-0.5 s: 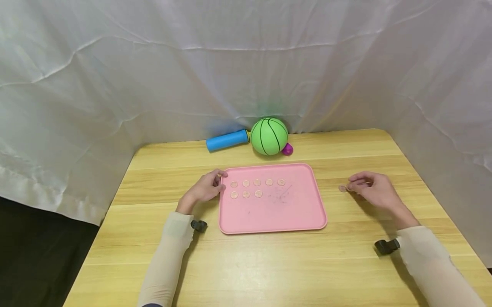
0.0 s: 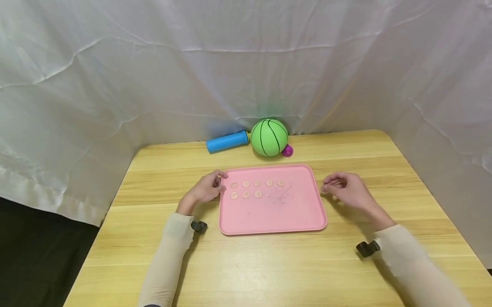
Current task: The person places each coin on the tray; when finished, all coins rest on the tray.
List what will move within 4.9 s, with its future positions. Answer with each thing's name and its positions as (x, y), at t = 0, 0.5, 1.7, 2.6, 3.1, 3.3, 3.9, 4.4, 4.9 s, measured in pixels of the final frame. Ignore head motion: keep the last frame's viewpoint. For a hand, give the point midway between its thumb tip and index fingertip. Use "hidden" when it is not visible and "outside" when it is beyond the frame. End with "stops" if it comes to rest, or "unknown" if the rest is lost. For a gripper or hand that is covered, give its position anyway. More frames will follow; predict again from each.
small round coin: (324, 189) (295, 192) (272, 193) stops
right hand: (324, 185) (297, 187) (274, 189) (286, 180) (302, 175) (311, 175) (335, 176) (340, 183) (339, 182)

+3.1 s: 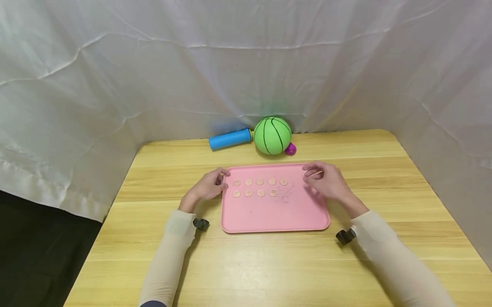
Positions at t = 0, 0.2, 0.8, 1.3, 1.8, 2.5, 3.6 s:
small round coin: hidden hidden hidden hidden hidden (335, 187) (288, 190)
right hand: (305, 175) (314, 175) (338, 176) (344, 183) (343, 182) (333, 182) (289, 182)

